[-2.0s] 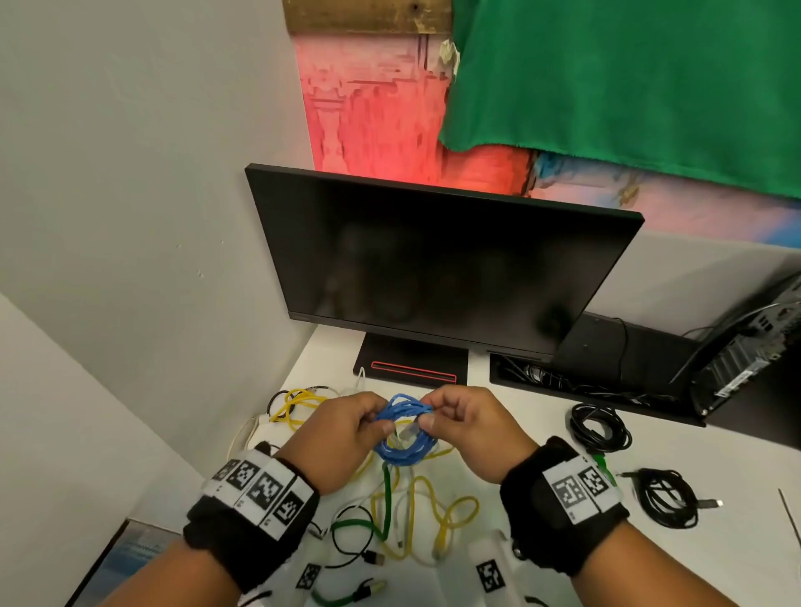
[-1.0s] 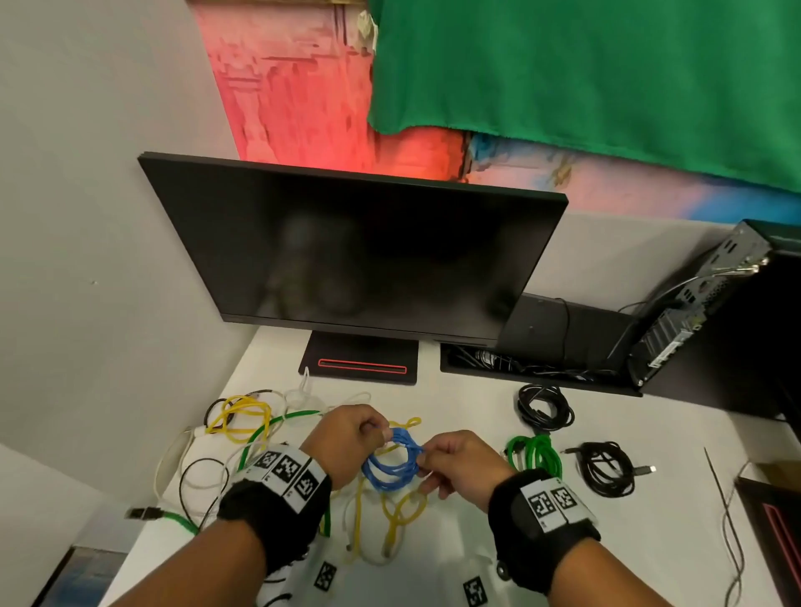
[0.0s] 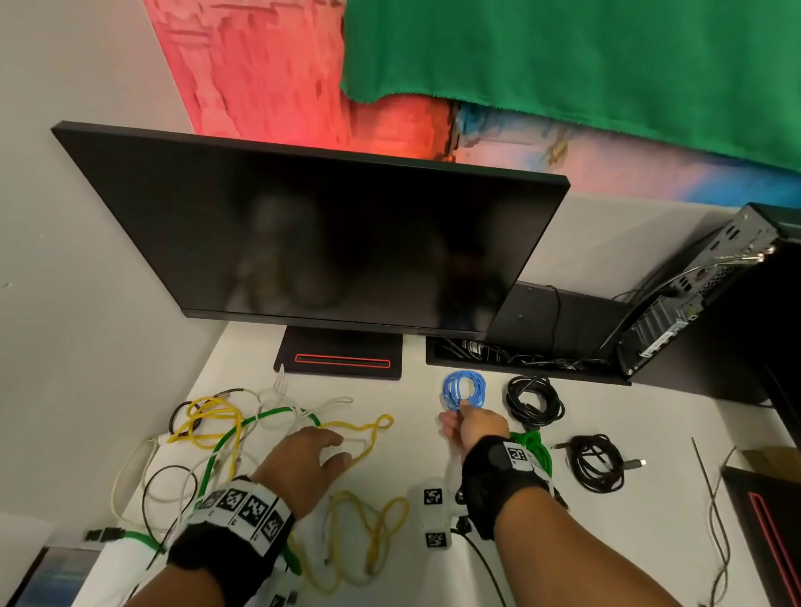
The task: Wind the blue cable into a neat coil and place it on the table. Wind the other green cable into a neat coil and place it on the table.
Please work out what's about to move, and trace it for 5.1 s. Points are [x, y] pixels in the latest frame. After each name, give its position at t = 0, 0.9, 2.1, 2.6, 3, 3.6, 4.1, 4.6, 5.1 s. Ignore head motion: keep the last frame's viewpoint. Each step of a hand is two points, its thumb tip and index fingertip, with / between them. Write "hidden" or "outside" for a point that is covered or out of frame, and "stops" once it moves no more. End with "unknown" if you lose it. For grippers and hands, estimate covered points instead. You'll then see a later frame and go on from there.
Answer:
blue cable: [463, 389] [471, 404] stops
green cable: [244, 432] [244, 432] [246, 466] [264, 506] [290, 449] [307, 504] [287, 428] [284, 480] [302, 474]
yellow cable: [350, 488] [350, 488] [258, 517] outside stops
left hand: [348, 449]/[344, 433] [303, 465]/[313, 447] [287, 529]/[282, 490] [268, 517]/[271, 480] [201, 496]/[209, 494] [271, 443]/[270, 470] [137, 373]/[175, 401] [266, 442]/[278, 495] [271, 448]/[274, 457]
right hand: [459, 404]/[451, 409] [404, 473]/[413, 485] [321, 538]/[333, 503] [284, 507]/[265, 474] [344, 369]/[332, 379] [268, 484]/[265, 469] [352, 472]/[354, 465] [274, 458]/[277, 438] [288, 433]/[291, 430]

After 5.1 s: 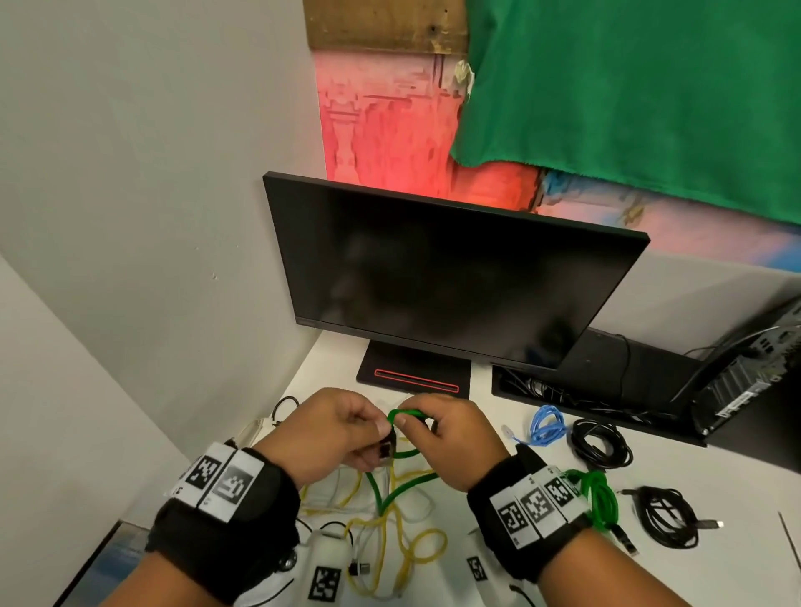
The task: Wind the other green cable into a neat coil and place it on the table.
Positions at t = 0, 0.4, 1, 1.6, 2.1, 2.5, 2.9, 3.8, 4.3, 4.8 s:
green cable: [398, 457] [405, 459] [400, 446] [397, 457] [372, 417] [358, 364] [313, 355] [311, 349] [320, 348] [337, 352]
left hand: [385, 425]/[386, 433] [395, 450]/[385, 422] [379, 410]/[395, 420] [397, 436]/[366, 436] [367, 349]/[379, 393] [332, 313]/[348, 342] [322, 330]/[324, 337] [276, 297]/[290, 334] [287, 311]/[302, 345] [341, 338]/[334, 373]
right hand: [398, 414]/[394, 417] [412, 400]/[409, 440] [417, 382]/[423, 427] [395, 392]/[396, 435] [403, 390]/[418, 405] [366, 474]/[368, 466] [361, 441]/[362, 452] [389, 500]/[381, 481] [389, 377]/[377, 385] [343, 436]/[345, 452]

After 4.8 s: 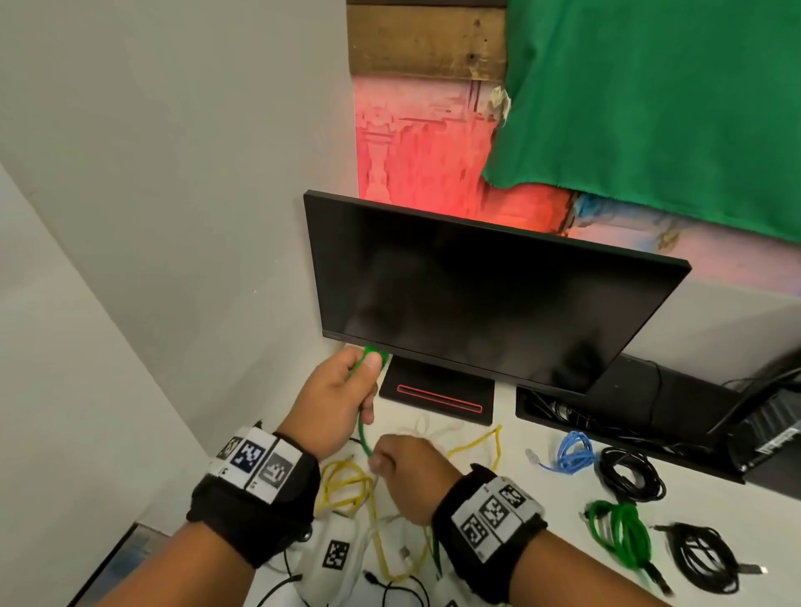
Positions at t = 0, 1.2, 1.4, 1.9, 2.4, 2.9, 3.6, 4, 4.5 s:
green cable: [369, 369] [350, 399] [351, 389] [354, 388] [380, 434] [395, 432] [416, 455] [406, 429] [399, 429]
left hand: [378, 356]/[367, 390] [335, 358]/[344, 390] [332, 346]/[345, 379] [339, 349]/[347, 381] [394, 392]/[391, 426] [394, 443]/[397, 434] [414, 429]/[414, 448] [394, 397]/[395, 379] [395, 454]/[399, 386]
right hand: [371, 453]/[373, 470] [405, 449]/[413, 450] [393, 501]/[397, 499] [441, 465]/[419, 426] [381, 459]/[374, 452] [413, 401]/[411, 393] [414, 432]/[398, 443] [404, 428]/[393, 419] [414, 435]/[405, 422]

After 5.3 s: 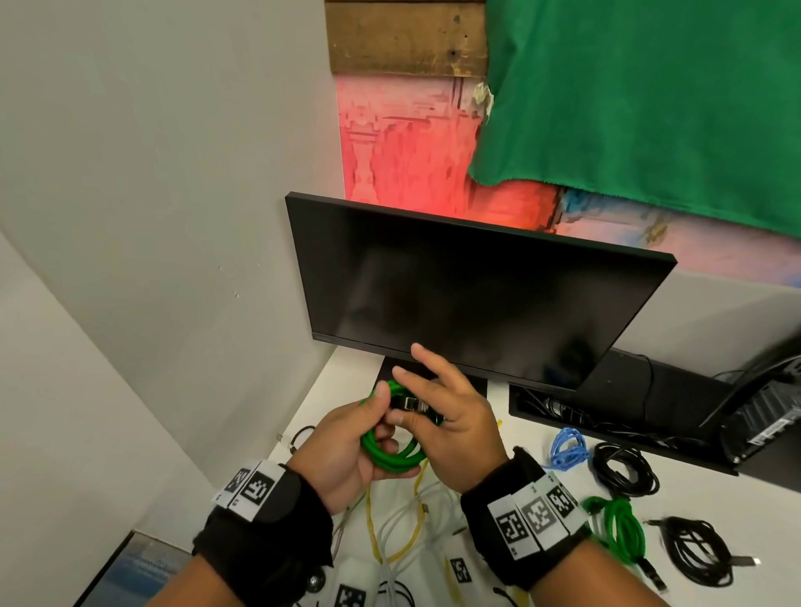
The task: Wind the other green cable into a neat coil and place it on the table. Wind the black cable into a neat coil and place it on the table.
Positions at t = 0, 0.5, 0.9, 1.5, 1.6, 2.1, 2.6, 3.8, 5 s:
green cable: [396, 429] [393, 431] [384, 423] [424, 461] [425, 461] [435, 478] [459, 486] [556, 501] [546, 515]
yellow cable: [394, 519] [394, 519] [394, 519] [394, 519] [394, 519] [394, 519] [394, 519] [401, 446] [396, 476]
white cable: [411, 516] [411, 516] [411, 516] [411, 516] [411, 516] [411, 516] [411, 516] [412, 433] [422, 465]
left hand: [386, 382]/[408, 410] [361, 375]/[399, 407] [389, 426]/[384, 424] [427, 462]/[416, 460] [428, 465]/[417, 462] [425, 473]/[423, 451] [437, 524]/[439, 464] [359, 517]/[353, 467] [340, 493]/[347, 460]
right hand: [395, 412]/[395, 369] [407, 410]/[407, 393] [432, 389]/[438, 392] [423, 410]/[415, 424] [419, 412]/[399, 425] [406, 440]/[410, 461] [437, 457]/[469, 477] [553, 515]/[552, 520] [429, 531]/[433, 522]

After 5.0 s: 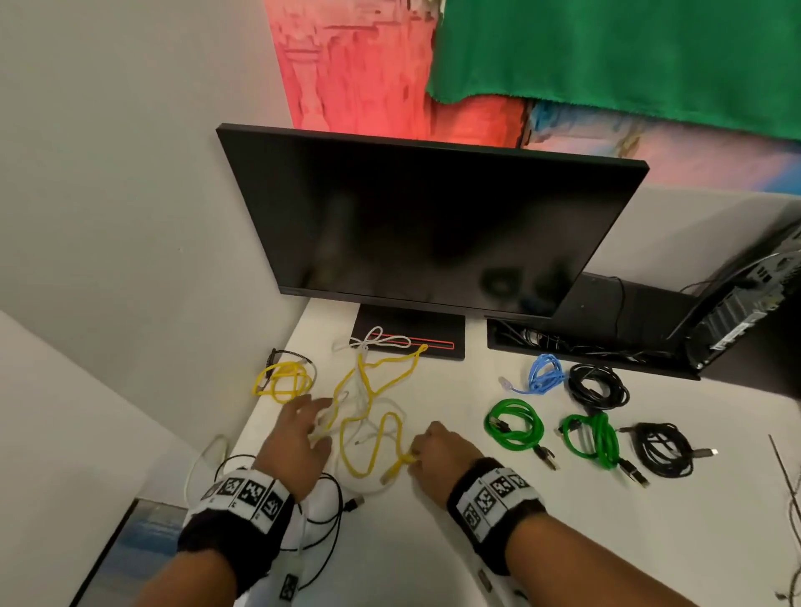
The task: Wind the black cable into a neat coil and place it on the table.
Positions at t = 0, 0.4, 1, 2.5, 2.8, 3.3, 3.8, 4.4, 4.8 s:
thin black cable: [307, 513] [289, 489] [376, 434] [452, 480] [433, 459] [428, 478] [397, 464] [416, 446] [403, 463]
yellow cable: [363, 413] [411, 440] stops
left hand: [325, 439]/[329, 407] [351, 509]/[345, 514] [296, 439]/[293, 453] [361, 423]/[359, 446] [355, 414]/[365, 437] [379, 421]/[393, 416] [383, 429]/[394, 445] [390, 430]/[394, 437] [398, 406]/[404, 409]
right hand: [416, 462]/[420, 454] [416, 478]/[404, 457] [492, 415]/[492, 435] [437, 425]/[439, 370] [427, 403]/[428, 407] [410, 474]/[420, 480] [402, 435]/[404, 438] [414, 405]/[434, 419] [398, 423]/[414, 439]

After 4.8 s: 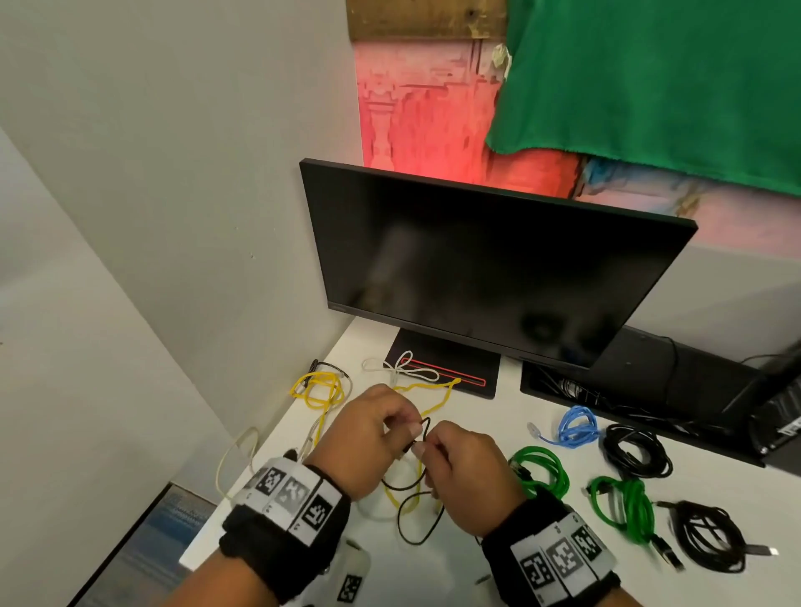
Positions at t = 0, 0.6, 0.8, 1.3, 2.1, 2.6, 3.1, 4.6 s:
thin black cable: [413, 482] [424, 491] [420, 482] [411, 417] [406, 465] [366, 408] [380, 439] [409, 433]
left hand: [416, 425]/[420, 428] [412, 449]/[401, 482] [405, 442]/[416, 466] [363, 400]/[381, 409] [407, 426]/[406, 451] [334, 395]/[344, 400] [376, 420]/[382, 430] [402, 440]/[412, 449]
right hand: [414, 442]/[428, 462] [426, 448]/[440, 464] [428, 437]/[435, 454] [473, 426]/[482, 424] [406, 438]/[414, 462] [459, 460]/[464, 465] [397, 468]/[412, 485] [404, 451]/[409, 469]

